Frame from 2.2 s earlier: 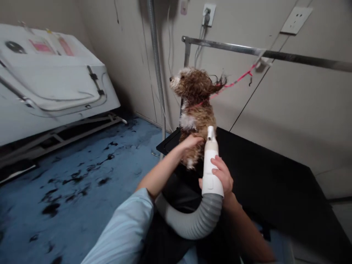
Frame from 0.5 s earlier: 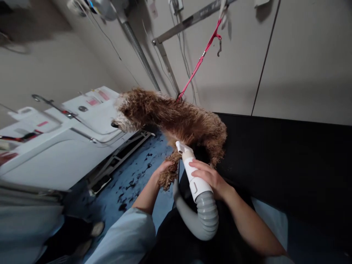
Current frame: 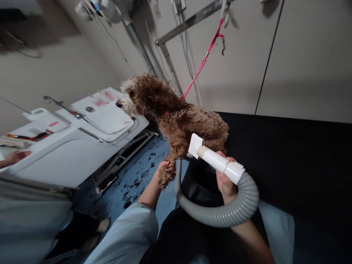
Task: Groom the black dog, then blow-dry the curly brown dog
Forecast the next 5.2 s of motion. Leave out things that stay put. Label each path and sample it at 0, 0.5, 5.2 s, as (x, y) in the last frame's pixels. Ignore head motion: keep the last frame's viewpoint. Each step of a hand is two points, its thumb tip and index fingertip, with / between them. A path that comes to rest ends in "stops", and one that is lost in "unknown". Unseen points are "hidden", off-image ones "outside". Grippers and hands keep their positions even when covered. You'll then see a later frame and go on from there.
white dryer nozzle with gray hose: (216, 158) (198, 171) (323, 209)
left hand: (171, 161)/(167, 164) (166, 166)/(163, 168) unknown
right hand: (223, 173)/(226, 160) (196, 191)/(205, 172) outside

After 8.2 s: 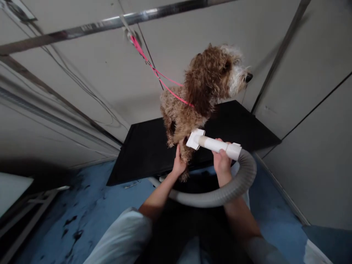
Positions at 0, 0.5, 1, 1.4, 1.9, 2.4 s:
white dryer nozzle with gray hose: (215, 145) (206, 141) (208, 151) (219, 171) (227, 169) (249, 176)
curly brown dog: (188, 109) (188, 109) (188, 110) (193, 110) (199, 107) (207, 107)
right hand: (219, 150)/(225, 145) (216, 139)/(213, 138) (217, 149)/(217, 147) (227, 173)/(229, 170) (238, 175)/(240, 172) (262, 183)/(267, 178)

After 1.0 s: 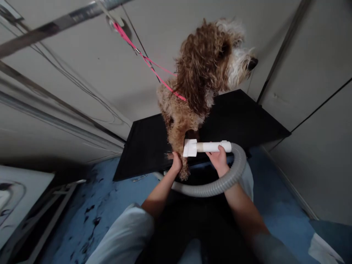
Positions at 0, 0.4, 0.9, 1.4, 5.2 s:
white dryer nozzle with gray hose: (208, 147) (218, 169) (227, 166) (250, 174) (267, 147)
curly brown dog: (186, 104) (190, 104) (197, 100) (205, 100) (228, 103)
left hand: (174, 147)/(185, 150) (192, 148)/(191, 149) (201, 144)/(204, 146) (213, 140)/(215, 140) (212, 169)/(213, 151)
right hand: (217, 146)/(218, 143) (227, 171)/(229, 167) (238, 173)/(241, 169) (264, 182)/(271, 177) (239, 160)/(255, 143)

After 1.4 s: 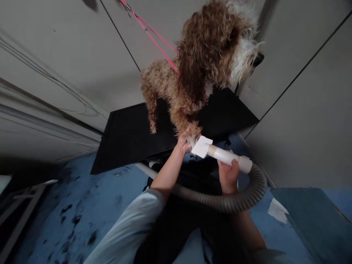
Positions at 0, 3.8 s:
white dryer nozzle with gray hose: (222, 155) (222, 123)
curly brown dog: (181, 88) (204, 92)
left hand: (191, 127)/(193, 127) (191, 154)/(192, 138)
right hand: (231, 160)/(237, 155) (204, 136)/(214, 120)

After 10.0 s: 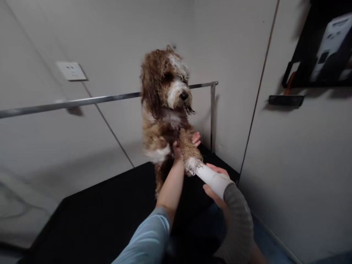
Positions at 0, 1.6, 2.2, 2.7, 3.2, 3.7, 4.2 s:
white dryer nozzle with gray hose: (212, 179) (216, 168) (179, 171) (174, 169) (174, 183) (172, 164) (170, 162)
curly brown dog: (168, 125) (218, 120) (204, 109) (196, 102) (192, 101) (196, 103) (210, 112)
left hand: (183, 135)/(189, 135) (194, 55)/(195, 69) (188, 70)/(184, 80) (178, 59)/(171, 70) (165, 57)/(159, 64) (176, 72)/(168, 67) (189, 85)/(187, 83)
right hand: (204, 182)/(210, 169) (214, 179)/(218, 165) (173, 177)/(169, 176) (171, 177)/(162, 175) (167, 196)/(156, 190) (166, 181)/(157, 175) (161, 176)/(156, 171)

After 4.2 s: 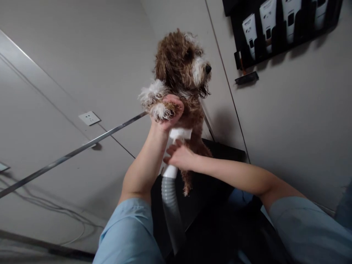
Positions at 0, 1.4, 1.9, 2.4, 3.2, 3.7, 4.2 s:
white dryer nozzle with gray hose: (175, 153) (177, 156) (172, 141) (174, 161) (171, 158) (171, 160) (148, 157)
curly brown dog: (184, 109) (181, 105) (181, 101) (173, 105) (160, 110) (152, 110) hidden
left hand: (165, 98)/(163, 98) (160, 97)/(156, 98) (152, 81)/(152, 80) unknown
right hand: (171, 163)/(167, 161) (178, 162)/(171, 163) (171, 159)/(163, 156) (174, 170)/(164, 166) (171, 163)/(162, 160) (171, 164)/(162, 163) (148, 161)/(138, 161)

